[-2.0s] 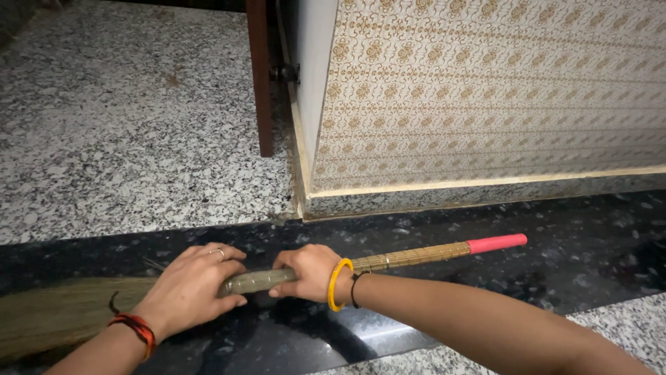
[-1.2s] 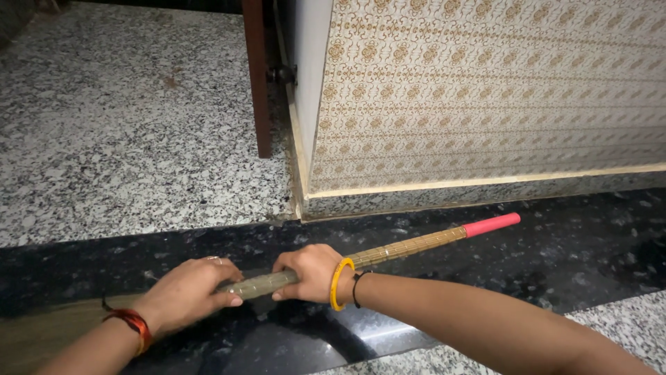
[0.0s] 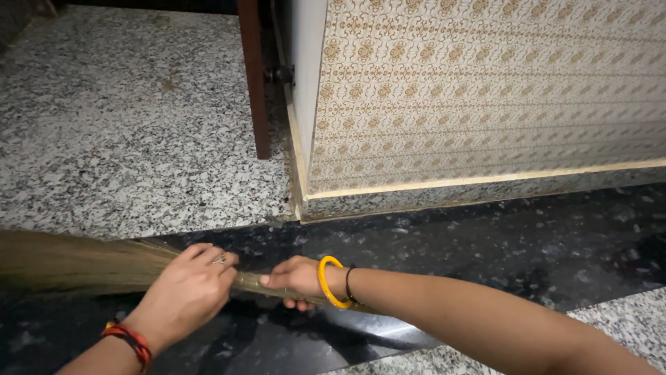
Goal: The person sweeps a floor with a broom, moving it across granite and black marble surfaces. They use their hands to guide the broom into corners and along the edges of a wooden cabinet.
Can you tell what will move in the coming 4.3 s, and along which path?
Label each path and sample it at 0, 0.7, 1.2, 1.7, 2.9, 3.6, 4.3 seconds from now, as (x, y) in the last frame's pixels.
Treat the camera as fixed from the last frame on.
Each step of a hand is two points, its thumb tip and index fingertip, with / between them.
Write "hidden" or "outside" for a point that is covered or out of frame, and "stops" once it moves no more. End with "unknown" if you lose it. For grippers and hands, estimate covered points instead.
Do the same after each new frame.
left hand: (223, 286)/(230, 273) (226, 273)/(221, 262) (225, 281)/(231, 255) (226, 276)/(231, 262) (226, 273)/(218, 276) (214, 280)/(229, 256) (213, 264)/(207, 269)

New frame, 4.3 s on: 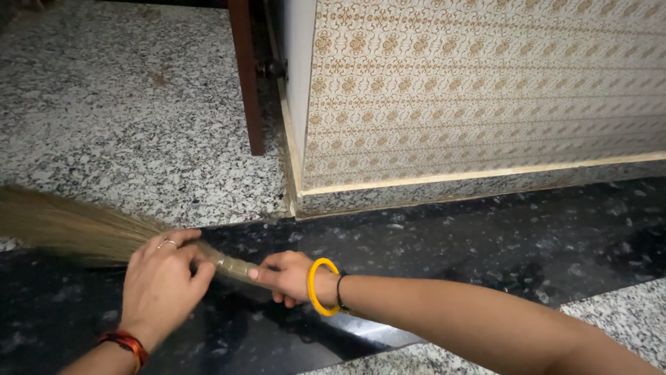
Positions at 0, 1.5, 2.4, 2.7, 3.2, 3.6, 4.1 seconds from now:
left hand: (207, 262)/(201, 268) (215, 278)/(211, 279) (216, 277)/(218, 251) (218, 280)/(232, 256) (212, 283)/(230, 253) (211, 282)/(231, 255) (224, 286)/(233, 265)

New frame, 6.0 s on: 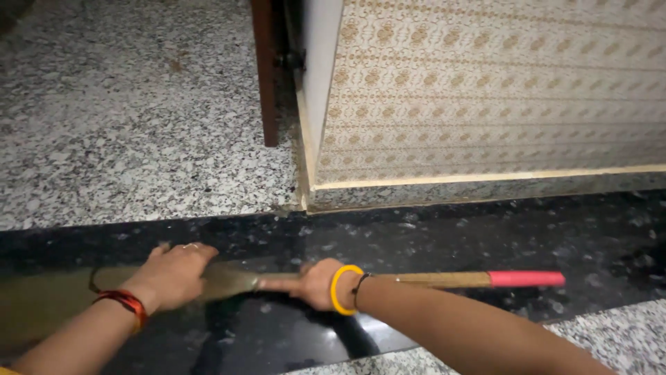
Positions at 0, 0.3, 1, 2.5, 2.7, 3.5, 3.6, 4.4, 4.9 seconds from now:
grass broom with pink-tipped handle: (258, 282) (281, 220) (186, 302) (260, 197) (246, 211) (258, 209) (263, 198) (226, 223) (118, 102)
left hand: (197, 280)/(212, 250) (210, 280)/(216, 252) (215, 265)/(207, 260) (204, 257)/(216, 228) (197, 246)/(209, 223) (197, 269)/(211, 246) (196, 270)/(210, 247) (198, 236)/(204, 212) (82, 141)/(96, 123)
right hand: (302, 296)/(260, 284) (305, 244)/(284, 219) (225, 303)/(190, 304) (275, 226)/(259, 199) (271, 244)/(252, 212) (279, 238)/(258, 214) (280, 228)/(261, 202) (255, 245)/(223, 231) (139, 158)/(142, 109)

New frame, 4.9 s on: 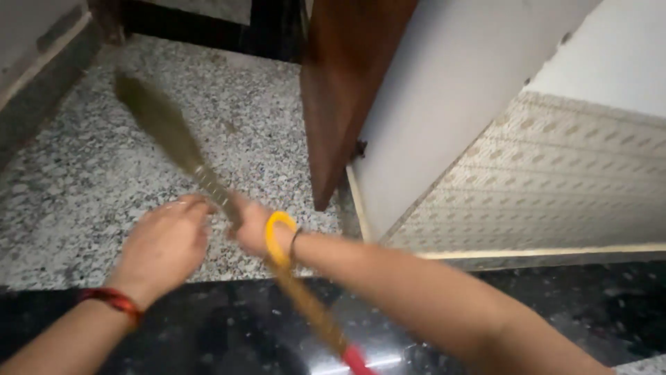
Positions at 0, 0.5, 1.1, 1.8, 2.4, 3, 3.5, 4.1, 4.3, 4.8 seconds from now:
grass broom with pink-tipped handle: (211, 183) (114, 203) (146, 161) (232, 166) (254, 223) (308, 199) (245, 150) (241, 234) (264, 180) (273, 118)
left hand: (199, 230)/(207, 211) (92, 269)/(101, 245) (121, 212)/(124, 187) (183, 193)/(206, 169) (242, 179)/(253, 167) (275, 167)/(287, 154) (197, 168)/(216, 158) (196, 171)/(228, 159) (194, 169)/(224, 160) (203, 173)/(221, 158)
right hand: (226, 236)/(228, 187) (125, 244)/(121, 220) (146, 193)/(143, 179) (234, 203)/(235, 181) (285, 249)/(259, 228) (314, 269)/(319, 236) (234, 186)/(246, 161) (270, 279)/(251, 252) (277, 229)/(268, 200) (265, 161)/(275, 141)

